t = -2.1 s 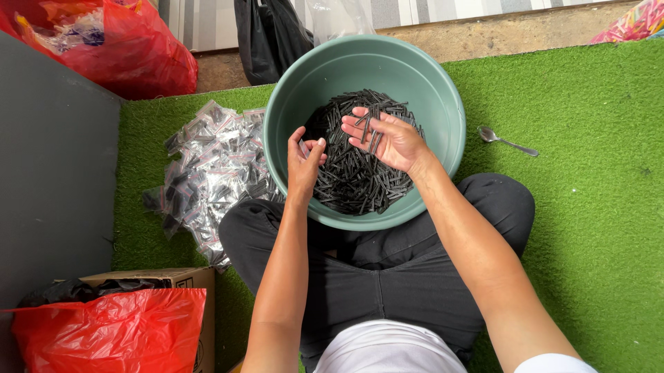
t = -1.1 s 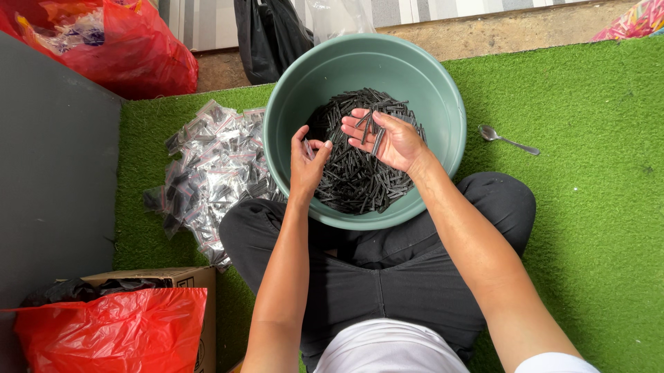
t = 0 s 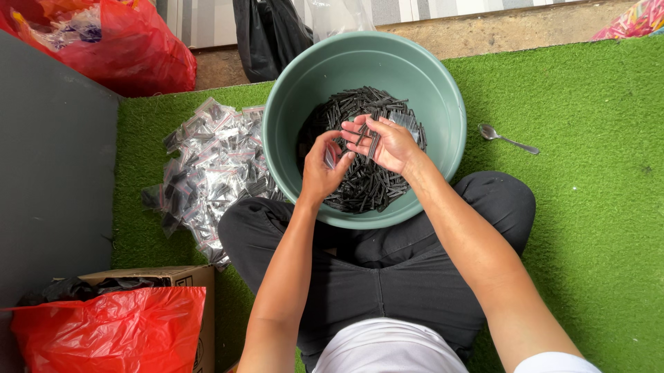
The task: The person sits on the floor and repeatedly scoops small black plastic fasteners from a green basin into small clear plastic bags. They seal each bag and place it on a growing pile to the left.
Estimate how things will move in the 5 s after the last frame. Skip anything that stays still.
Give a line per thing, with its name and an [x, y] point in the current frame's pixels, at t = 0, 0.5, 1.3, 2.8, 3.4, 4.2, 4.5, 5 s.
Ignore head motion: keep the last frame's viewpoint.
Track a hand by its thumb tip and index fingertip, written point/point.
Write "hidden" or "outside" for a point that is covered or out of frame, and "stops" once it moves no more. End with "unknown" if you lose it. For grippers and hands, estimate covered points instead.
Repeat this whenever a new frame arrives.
small clear zip bag: [331, 156] [335, 162] [345, 159] [343, 164] [351, 156] [345, 152] [251, 146] hidden
small clear zip bag: [406, 126] [406, 126] [406, 126] [406, 126] [406, 126] [406, 126] [406, 126] [392, 131]
handful of black plastic fasteners: [368, 140] [360, 145] [354, 147] hidden [353, 164] [346, 158] [259, 152] hidden
left hand: [351, 156]/[338, 134] [348, 152]/[342, 149] [359, 164]/[340, 127] [365, 165]/[345, 151] [338, 146]/[340, 145] [332, 145]/[334, 147] [228, 146]/[231, 145] [314, 138]/[308, 125]
right hand: [369, 117]/[359, 121] [365, 120]/[350, 129] [348, 151]/[348, 155] [342, 153]/[346, 154] [356, 144]/[358, 146] [357, 145]/[360, 147] [398, 100]/[399, 103] [405, 161]/[394, 135]

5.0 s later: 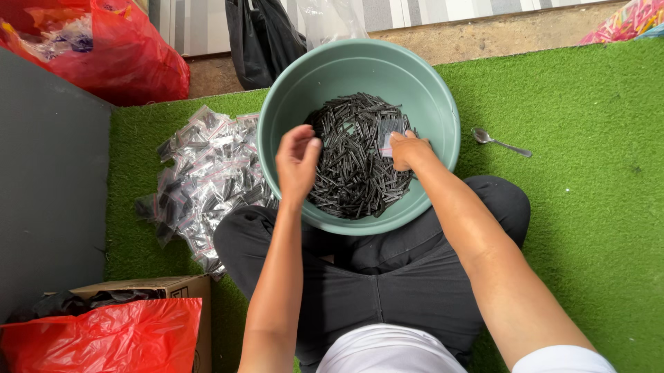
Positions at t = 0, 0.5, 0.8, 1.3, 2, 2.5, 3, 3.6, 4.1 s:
small clear zip bag: [391, 136] [365, 122] [333, 136] [329, 148] [342, 159] [341, 170] [315, 154] [306, 154] [301, 156]
left hand: [315, 142]/[309, 129] [339, 157]/[335, 149] [332, 150]/[326, 147] [338, 153]/[337, 156] [342, 160]/[334, 160] [329, 159]/[333, 157] [333, 151]/[303, 130] [327, 147]/[293, 131] [320, 145]/[286, 131]
right hand: [403, 165]/[392, 140] [376, 154]/[369, 121] [354, 168]/[340, 136] [344, 170]/[346, 152] [351, 156]/[357, 155] [347, 175]/[348, 170] [346, 157]/[340, 145] [358, 220]/[349, 182] [353, 202]/[336, 188]

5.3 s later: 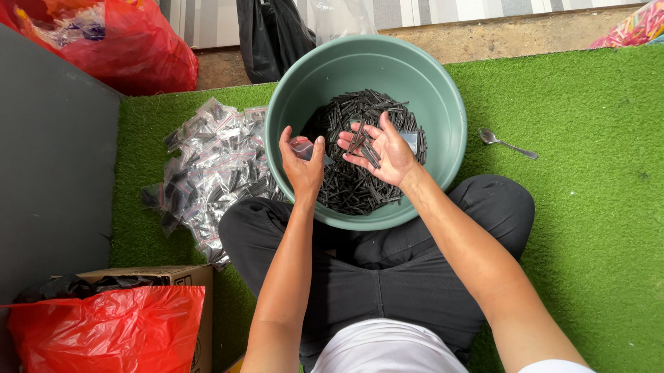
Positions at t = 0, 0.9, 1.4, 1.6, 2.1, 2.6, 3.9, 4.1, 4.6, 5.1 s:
small clear zip bag: [305, 151] [306, 150] [305, 150] [305, 150] [305, 149] [310, 149] [360, 171] [360, 171] [355, 160] [348, 154]
handful of black plastic fasteners: [363, 146] [361, 149] [362, 149] [363, 151] [366, 155] [365, 157] [362, 166] [359, 174] [357, 170] [349, 161]
left hand: [321, 139]/[289, 126] [322, 139]/[291, 127] [322, 139]/[292, 126] [322, 139]/[292, 126] [323, 139]/[293, 125] [328, 141]/[300, 126] [374, 186]/[364, 150] [373, 184]/[363, 152] [347, 150]/[348, 147] [340, 147]/[342, 149]
right hand: [387, 112]/[351, 124] [364, 147]/[349, 125] [366, 143]/[349, 130] [362, 137]/[350, 133] [361, 144]/[355, 143] [360, 150]/[357, 153] [371, 129]/[363, 135] [363, 134]/[357, 143] [357, 148]/[357, 148] [356, 152]/[357, 151]

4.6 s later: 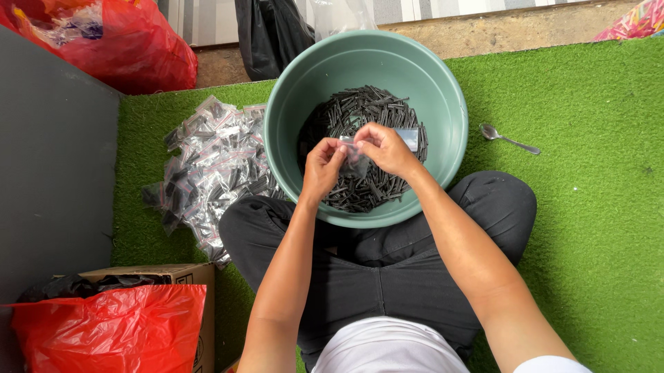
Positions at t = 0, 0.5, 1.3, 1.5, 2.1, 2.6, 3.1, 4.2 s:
small clear zip bag: [354, 156] [347, 151] [340, 151] [284, 141] hidden hidden hidden hidden
small clear zip bag: [408, 139] [408, 139] [408, 139] [405, 138] [398, 138] [399, 102] [355, 147] [350, 150]
handful of black plastic fasteners: [356, 167] [348, 158] [341, 156] [289, 145] hidden hidden hidden hidden
left hand: [345, 147]/[346, 144] [338, 144]/[340, 146] [324, 143]/[326, 146] [258, 146]/[262, 149] [241, 152]/[224, 142] [345, 149]/[338, 137] [347, 150]/[348, 149] [349, 149]/[347, 150]
right hand: [356, 144]/[356, 145] [355, 149]/[356, 148] [355, 143]/[358, 145] [374, 128]/[374, 131] [406, 158]/[391, 144] [400, 113]/[402, 106] [355, 139]/[347, 140] [350, 149]/[355, 148]

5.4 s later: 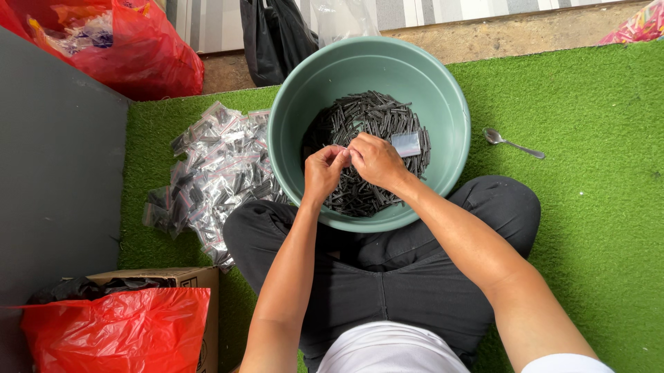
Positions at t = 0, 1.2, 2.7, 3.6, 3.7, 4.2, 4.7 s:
small clear zip bag: [348, 152] [341, 153] [329, 146] [312, 148] [310, 149] [299, 150] [298, 149]
handful of black plastic fasteners: hidden hidden hidden hidden hidden [352, 178] [359, 161]
left hand: [347, 151]/[349, 153] [336, 155]/[328, 135] [338, 146]/[318, 131] [331, 142]/[295, 126] [329, 142]/[297, 127] [316, 138]/[289, 129] [314, 139]/[287, 130]
right hand: [352, 152]/[353, 152] [349, 161]/[352, 158] [335, 148]/[337, 144] [361, 205]/[373, 172] [360, 212]/[365, 186] [353, 174]/[338, 168] [356, 167]/[348, 148]

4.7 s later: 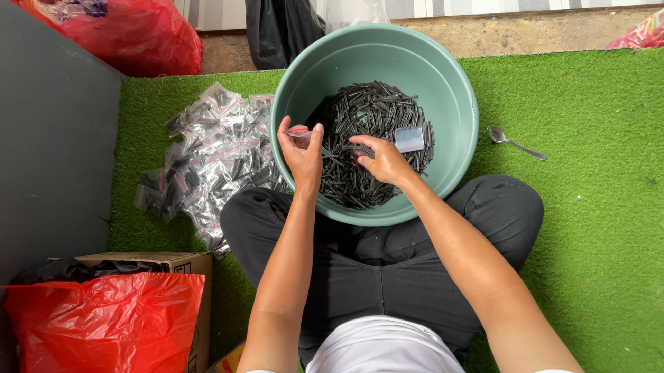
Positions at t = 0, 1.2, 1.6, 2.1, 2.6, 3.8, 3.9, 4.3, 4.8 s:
small clear zip bag: [300, 138] [298, 137] [298, 138] [299, 138] [323, 141] [356, 169] [356, 169] stops
left hand: [318, 128]/[289, 117] [316, 128]/[287, 117] [316, 128]/[287, 117] [317, 127]/[289, 116] [339, 141]/[315, 119] [367, 177]/[357, 154] [367, 179]/[359, 156] [367, 178]/[358, 155] [370, 177]/[362, 149]
right hand: [358, 159]/[351, 139] [368, 150]/[345, 130] [368, 144]/[346, 128] [365, 138]/[350, 131] [375, 151]/[358, 128] [376, 167]/[359, 153] [376, 169]/[360, 154] [369, 160]/[361, 152] [362, 146]/[358, 145]

